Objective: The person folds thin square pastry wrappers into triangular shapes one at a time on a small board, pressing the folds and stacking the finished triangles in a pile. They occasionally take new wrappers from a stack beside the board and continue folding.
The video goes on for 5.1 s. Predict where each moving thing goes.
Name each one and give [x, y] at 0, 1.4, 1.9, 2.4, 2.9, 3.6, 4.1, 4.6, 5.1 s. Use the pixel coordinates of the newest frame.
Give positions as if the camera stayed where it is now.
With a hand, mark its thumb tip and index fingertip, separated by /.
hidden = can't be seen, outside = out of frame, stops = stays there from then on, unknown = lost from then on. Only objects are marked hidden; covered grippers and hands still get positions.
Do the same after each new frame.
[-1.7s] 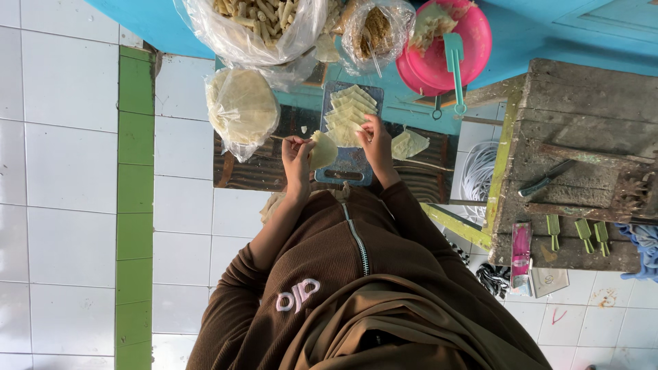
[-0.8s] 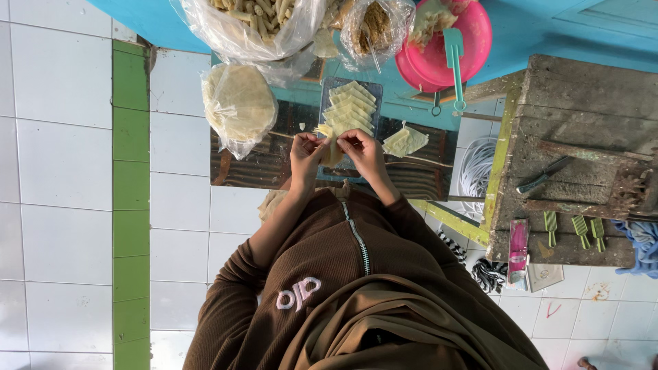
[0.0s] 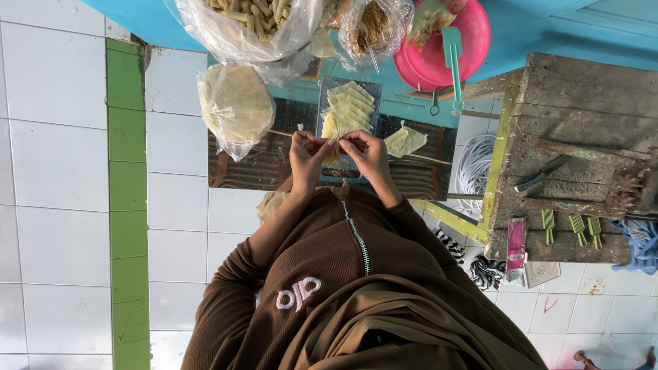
bunch of pale pastry wrappers: [330, 142] [305, 146] [312, 146] [319, 136] [322, 140] [324, 138] [321, 139] [322, 139] [320, 150]
left hand: [330, 141]/[313, 139] [289, 139]/[284, 145] [301, 137]/[292, 142] [319, 140]/[310, 137] [320, 140]/[308, 137] [326, 145]/[307, 131] [325, 147]/[304, 126] [326, 149]/[306, 125] [307, 151]/[306, 131]
right hand: [341, 143]/[342, 140] [345, 129]/[348, 123] [352, 131]/[358, 118] [332, 142]/[333, 139] [333, 143]/[332, 141] [336, 142]/[335, 139] [332, 145]/[332, 142] [336, 145]/[334, 142] [363, 138]/[354, 137]

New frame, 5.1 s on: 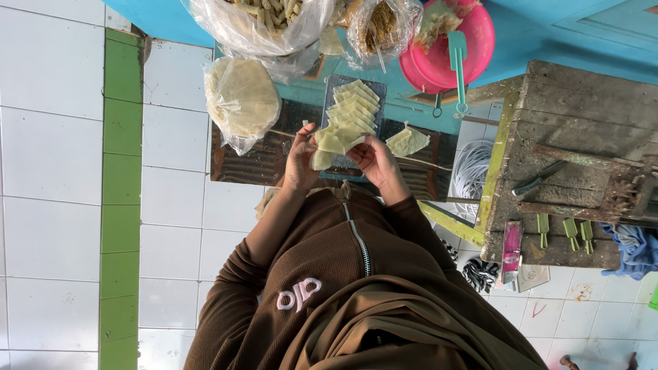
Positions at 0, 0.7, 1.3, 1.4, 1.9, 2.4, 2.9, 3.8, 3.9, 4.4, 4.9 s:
bunch of pale pastry wrappers: [325, 147] [312, 151] [318, 152] [318, 152] [320, 151] [333, 147] [308, 142] [310, 144] [310, 144] [336, 151] [337, 154]
pale triangular pastry wrapper: hidden hidden hidden hidden hidden hidden [376, 144] [345, 151] [345, 151] [344, 142] [344, 142]
left hand: [312, 147]/[311, 127] [302, 149]/[299, 132] [306, 150]/[305, 133] [306, 149]/[304, 133] [310, 148]/[308, 133] [326, 145]/[322, 130] [304, 142]/[298, 134] [305, 141]/[299, 134] [306, 141]/[300, 135] [336, 147]/[329, 136] [336, 148]/[328, 136]
right hand: [367, 136]/[359, 135] [347, 134]/[348, 130] [356, 137]/[360, 129] [356, 137]/[360, 129] [351, 137]/[359, 127] [338, 152]/[344, 143] [372, 138]/[376, 134] [357, 145]/[360, 144] [356, 145]/[363, 142] [352, 142]/[345, 142] [347, 150]/[345, 146]

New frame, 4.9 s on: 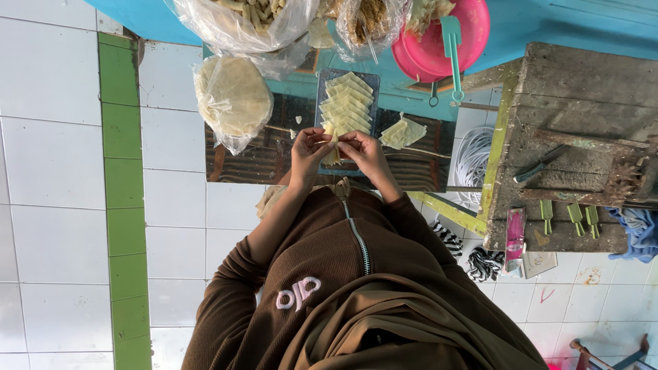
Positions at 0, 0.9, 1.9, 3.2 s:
left hand: [331, 143]/[322, 132] [336, 144]/[324, 132] [339, 149]/[323, 137] [330, 148]/[312, 141]

